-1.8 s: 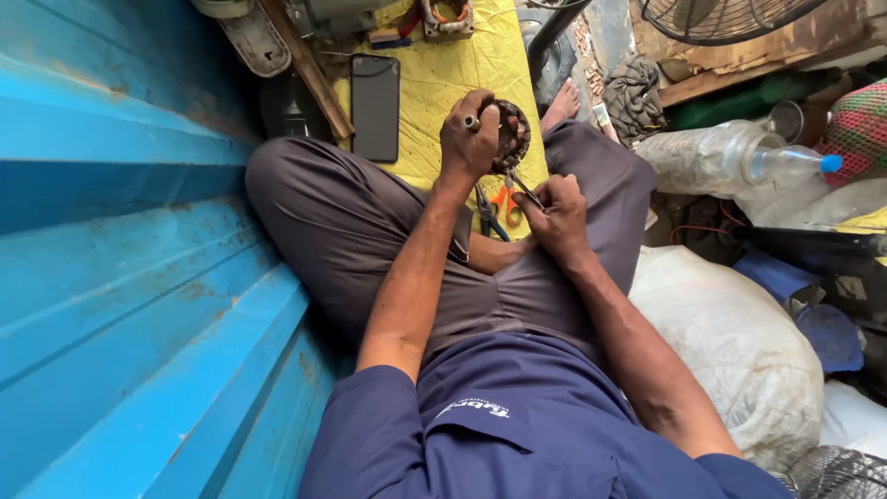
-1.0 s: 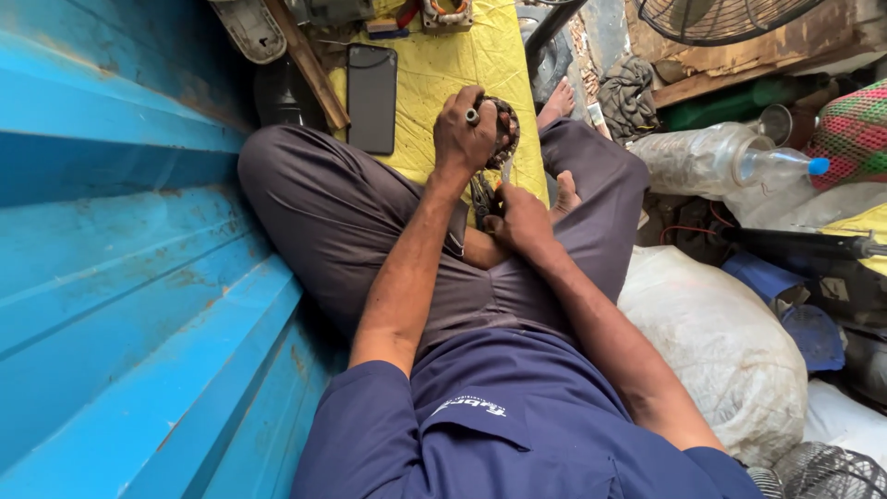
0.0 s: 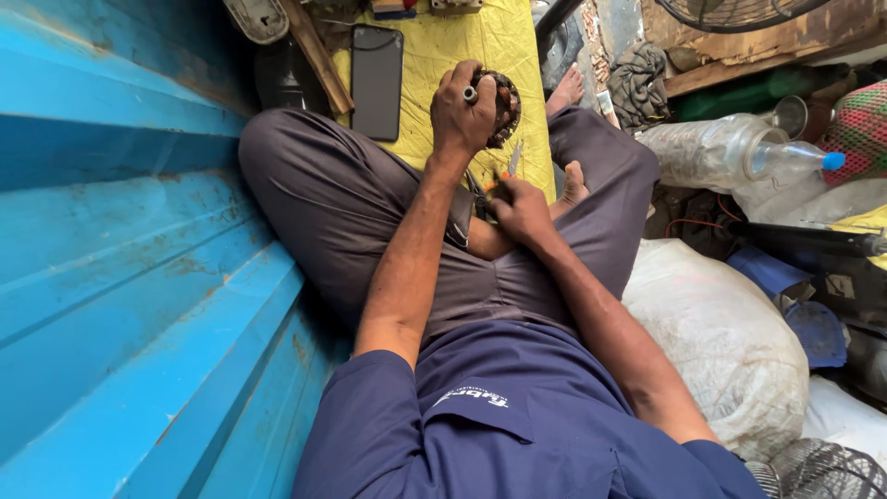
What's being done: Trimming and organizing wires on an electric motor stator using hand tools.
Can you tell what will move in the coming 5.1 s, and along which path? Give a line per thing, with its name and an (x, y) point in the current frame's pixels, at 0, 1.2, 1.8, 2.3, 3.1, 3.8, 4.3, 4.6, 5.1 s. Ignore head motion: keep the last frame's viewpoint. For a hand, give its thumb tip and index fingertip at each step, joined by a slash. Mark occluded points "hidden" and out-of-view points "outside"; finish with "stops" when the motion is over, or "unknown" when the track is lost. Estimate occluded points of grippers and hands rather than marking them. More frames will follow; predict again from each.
round motor stator with shaft: (499, 108) (502, 111) (511, 118) (519, 118) (515, 121) (521, 135) (501, 112) (514, 125) (506, 117)
cutting pliers with one blue grip: (496, 194) (610, 161) (560, 173) (528, 176) (527, 176) (535, 189) (570, 187) (569, 195) (582, 199)
left hand: (485, 77)/(477, 63) (487, 79)/(481, 67) (499, 87)/(493, 76) (509, 89)/(503, 80) (501, 88)/(504, 78) (506, 95)/(521, 98) (463, 68)/(482, 50) (495, 89)/(501, 89) (497, 88)/(484, 75)
right hand: (493, 201)/(499, 183) (612, 213)/(614, 203) (576, 205)/(557, 191) (539, 192)/(517, 194) (529, 200)/(528, 186) (520, 186)/(532, 198) (561, 196)/(554, 183) (558, 205)/(574, 192) (576, 225)/(557, 179)

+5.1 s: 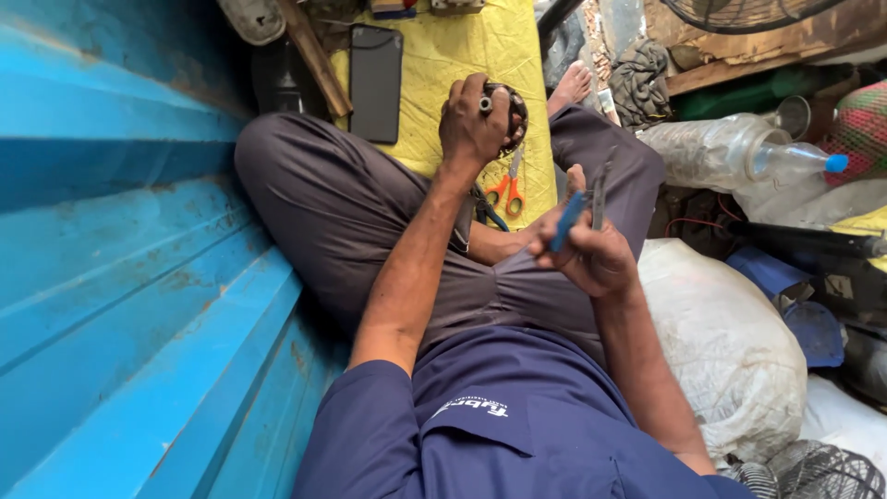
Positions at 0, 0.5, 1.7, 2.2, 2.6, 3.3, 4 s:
cutting pliers with one blue grip: (586, 205) (517, 184) (522, 180) (523, 177) (525, 169) (539, 182) (528, 168)
left hand: (499, 90)/(485, 76) (506, 93)/(486, 74) (516, 97)/(503, 80) (503, 97)/(485, 84) (511, 97)/(493, 78) (485, 81)/(469, 65) (510, 93)/(492, 73)
right hand: (579, 232)/(560, 184) (527, 230)/(502, 218) (512, 193)/(509, 203) (519, 182)/(537, 184) (524, 179)/(535, 185) (525, 195)/(533, 200) (527, 185)/(540, 198)

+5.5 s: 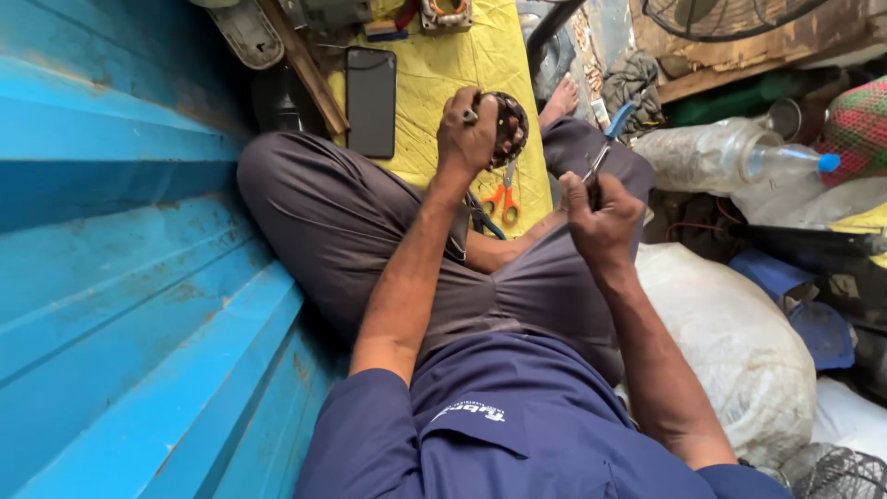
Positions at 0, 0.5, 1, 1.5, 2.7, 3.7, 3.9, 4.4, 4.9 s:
cutting pliers with one blue grip: (604, 150) (603, 198) (524, 187) (529, 188) (526, 178) (531, 187) (523, 186) (512, 179) (510, 171)
left hand: (489, 98)/(480, 91) (486, 97)/(478, 91) (511, 111)/(494, 93) (522, 122)/(505, 98) (507, 111)/(495, 90) (486, 98)/(477, 85) (489, 103)/(481, 88) (504, 111)/(492, 94) (502, 110)/(489, 94)
right hand: (570, 173)/(583, 199) (605, 265)/(608, 239) (530, 197)/(517, 207) (521, 198)/(539, 182) (520, 181)/(530, 193) (532, 200)/(534, 204) (531, 193)/(532, 193) (529, 183)/(530, 189) (530, 176)/(534, 182)

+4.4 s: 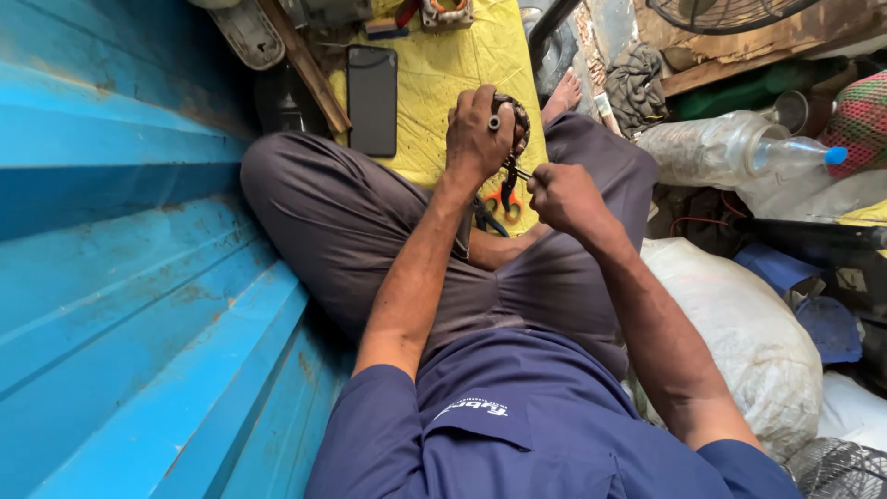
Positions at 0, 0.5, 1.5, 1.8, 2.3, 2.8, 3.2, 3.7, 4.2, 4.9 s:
round motor stator with shaft: (510, 125) (509, 128) (496, 120) (505, 122) (513, 123) (533, 141) (518, 134) (522, 137) (510, 133) (504, 130)
cutting pliers with one blue grip: (516, 176) (514, 168) (667, 168) (529, 186) (525, 187) (533, 204) (536, 185) (535, 192) (568, 180) (530, 191)
left hand: (507, 107)/(494, 90) (505, 106)/(492, 90) (479, 90)/(472, 79) (493, 99)/(483, 81) (508, 107)/(495, 88) (528, 127)/(518, 112) (517, 116)/(503, 98) (519, 118)/(508, 103) (495, 98)/(493, 90) (494, 96)/(487, 88)
right hand: (533, 180)/(534, 186) (534, 173)/(538, 178) (691, 219)/(673, 171) (533, 211)/(520, 205) (533, 192)/(516, 204) (535, 174)/(514, 194) (546, 197)/(528, 203) (544, 196)/(525, 199) (565, 212)/(566, 172) (533, 214)/(519, 205)

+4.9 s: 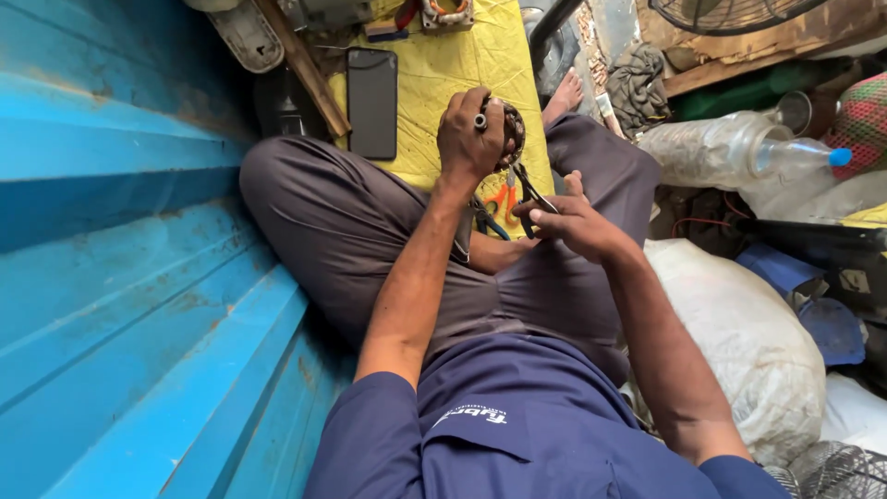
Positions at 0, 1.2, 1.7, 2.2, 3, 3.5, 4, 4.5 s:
cutting pliers with one blue grip: (531, 194) (517, 195) (534, 202) (700, 121) (519, 195) (518, 194) (523, 202) (527, 192)
left hand: (494, 100)/(487, 91) (484, 98)/(503, 98) (500, 104)/(494, 94) (484, 94)/(479, 84) (494, 97)/(490, 90) (500, 103)/(495, 97) (517, 115)/(504, 110) (489, 105)/(491, 107)
right hand: (533, 217)/(520, 207) (500, 208)/(503, 212) (540, 219)/(536, 202) (666, 141)/(679, 111) (529, 216)/(519, 213) (524, 215)/(513, 210) (523, 219)/(508, 211) (512, 191)/(517, 199)

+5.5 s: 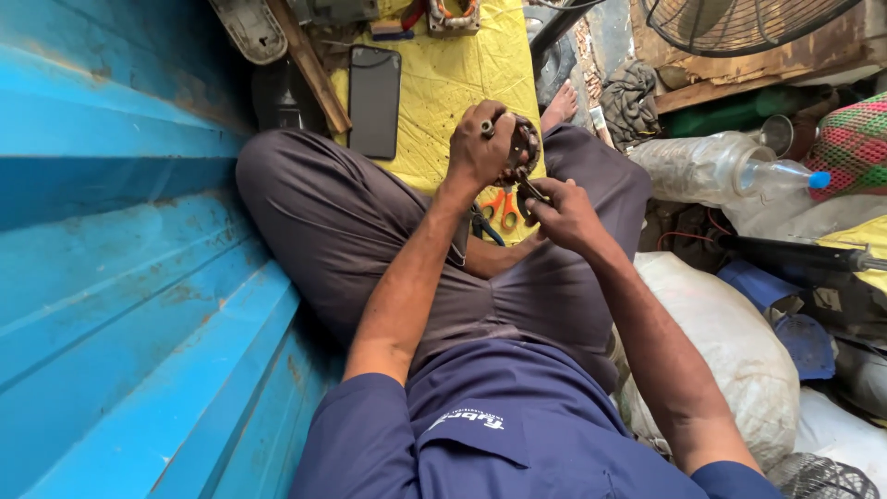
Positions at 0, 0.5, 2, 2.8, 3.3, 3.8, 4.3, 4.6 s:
round motor stator with shaft: (517, 146) (520, 157) (509, 148) (516, 156) (510, 157) (523, 158) (508, 145) (489, 133)
cutting pliers with one blue grip: (528, 191) (526, 207) (523, 200) (525, 199) (503, 214) (518, 206) (499, 224) (592, 205)
left hand: (504, 114)/(504, 115) (512, 122)/(516, 119) (494, 112)/(497, 114) (501, 116)/(517, 122) (502, 121)/(503, 119) (498, 113)/(529, 120) (498, 110)/(496, 104) (460, 103)/(477, 105)
right hand: (528, 205)/(524, 199) (501, 213)/(508, 208) (500, 200)/(510, 208) (517, 204)/(534, 214) (522, 216)/(519, 206) (515, 219)/(532, 224) (520, 243)/(517, 244) (585, 256)/(575, 200)

